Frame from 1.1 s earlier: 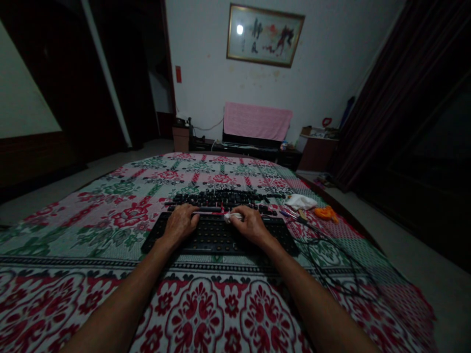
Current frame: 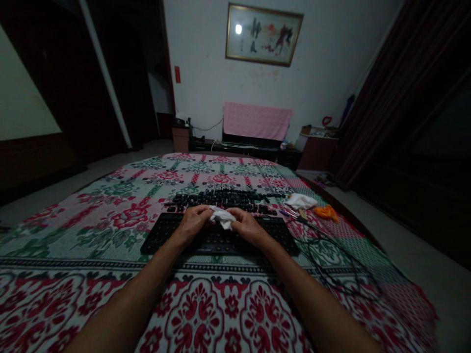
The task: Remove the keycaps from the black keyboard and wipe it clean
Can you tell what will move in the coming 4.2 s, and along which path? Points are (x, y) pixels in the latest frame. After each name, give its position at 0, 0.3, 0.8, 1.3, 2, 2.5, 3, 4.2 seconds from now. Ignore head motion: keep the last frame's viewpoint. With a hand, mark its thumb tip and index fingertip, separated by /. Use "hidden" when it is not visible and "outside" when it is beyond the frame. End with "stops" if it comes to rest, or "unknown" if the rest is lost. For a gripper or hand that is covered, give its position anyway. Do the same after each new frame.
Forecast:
small crumpled white wipe: (222, 218) (220, 217) (222, 217) (223, 221) (230, 217) (233, 213) (226, 218) (227, 217)
left hand: (216, 210)/(218, 211) (214, 210)/(217, 210) (214, 208)/(215, 210) (215, 210)/(216, 210) (225, 219)/(231, 217) (225, 224)/(233, 221) (223, 217)/(224, 211) (225, 218)/(225, 214)
right hand: (231, 225)/(222, 216) (228, 225)/(220, 222) (232, 226)/(222, 219) (227, 222)/(224, 227) (230, 214)/(225, 213) (232, 214)/(228, 209) (229, 220)/(226, 213) (229, 216)/(227, 210)

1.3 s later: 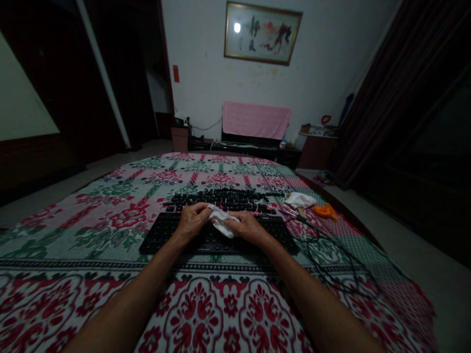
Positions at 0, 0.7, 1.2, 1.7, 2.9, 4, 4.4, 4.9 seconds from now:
small crumpled white wipe: (222, 221) (229, 216) (232, 213) (225, 217) (226, 216) (223, 219) (223, 219) (234, 210)
left hand: (214, 209)/(215, 209) (224, 219)/(230, 217) (224, 224)/(232, 220) (222, 217)/(223, 211) (224, 217)/(224, 213) (218, 217)/(221, 216) (216, 217)/(223, 216) (206, 217)/(212, 214)
right hand: (226, 222)/(223, 226) (229, 214)/(223, 212) (231, 213)/(227, 208) (228, 219)/(225, 212) (228, 215)/(226, 209) (226, 215)/(223, 214) (223, 217)/(220, 216) (237, 213)/(232, 208)

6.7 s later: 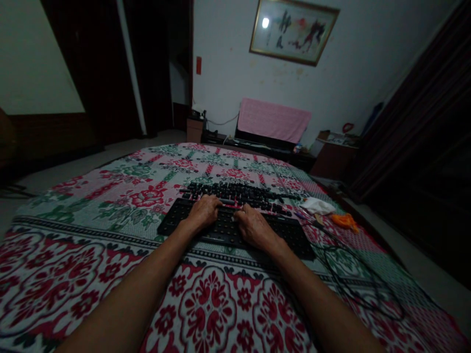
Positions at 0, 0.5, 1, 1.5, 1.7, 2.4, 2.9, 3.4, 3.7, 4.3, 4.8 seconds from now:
small crumpled white wipe: (235, 218) (235, 219) (247, 219) (242, 210) (231, 217) (250, 217) (247, 214) (255, 214) (260, 211) (256, 218) (254, 221)
right hand: (242, 221)/(238, 222) (242, 222)/(237, 221) (255, 220)/(248, 220) (251, 214)/(243, 211) (240, 218)/(232, 216) (257, 220)/(251, 219) (254, 218)/(247, 215) (259, 218)/(254, 213) (263, 215)/(257, 213) (261, 221)/(256, 218) (260, 225)/(252, 220)

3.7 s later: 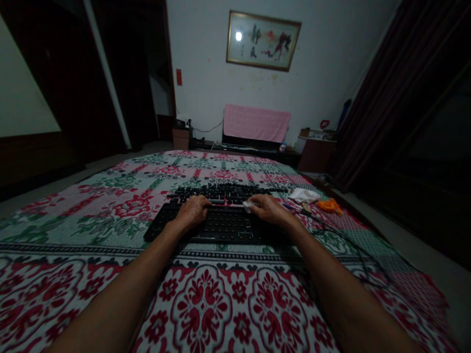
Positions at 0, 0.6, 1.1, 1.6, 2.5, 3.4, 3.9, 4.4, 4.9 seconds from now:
small crumpled white wipe: (249, 205) (246, 212) (244, 215) (229, 212) (215, 218) (223, 219) (233, 215) (245, 210) (246, 213)
right hand: (252, 208)/(246, 207) (251, 214)/(245, 212) (250, 219)/(242, 215) (237, 214)/(228, 211) (227, 219)/(216, 218) (232, 223)/(222, 220) (239, 217)/(232, 214) (248, 215)/(242, 212) (248, 215)/(244, 214)

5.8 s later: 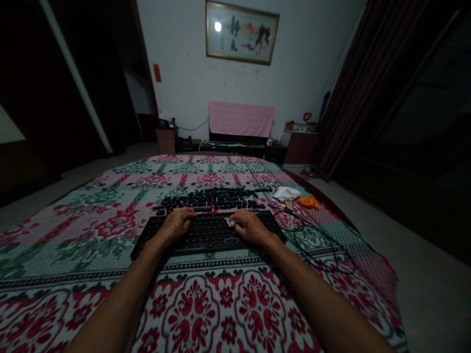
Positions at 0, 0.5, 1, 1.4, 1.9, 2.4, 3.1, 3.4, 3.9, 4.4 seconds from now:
small crumpled white wipe: (231, 223) (227, 226) (235, 220) (237, 220) (233, 226) (243, 215) (224, 229) (225, 234) (236, 226) (241, 221)
right hand: (238, 226)/(229, 223) (236, 229)/(228, 228) (240, 224)/(232, 221) (244, 223)/(235, 220) (242, 229)/(232, 227) (246, 219)/(239, 216) (233, 231)/(223, 229) (232, 235)/(222, 234) (240, 228)/(233, 227) (244, 225)/(239, 224)

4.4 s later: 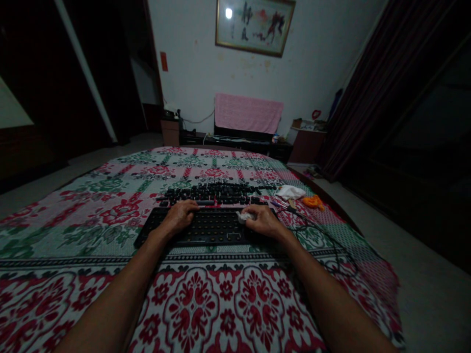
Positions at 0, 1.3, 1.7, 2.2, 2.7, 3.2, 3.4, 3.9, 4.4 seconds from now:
small crumpled white wipe: (244, 217) (228, 221) (225, 232) (229, 229) (237, 227) (240, 233) (239, 231) (232, 235) (232, 234)
right hand: (247, 221)/(242, 220) (233, 226)/(224, 224) (232, 232)/(223, 232) (236, 230)/(227, 228) (240, 229)/(235, 229) (243, 235)/(238, 236) (242, 235)/(238, 235) (237, 237)/(230, 238) (237, 236)/(232, 237)

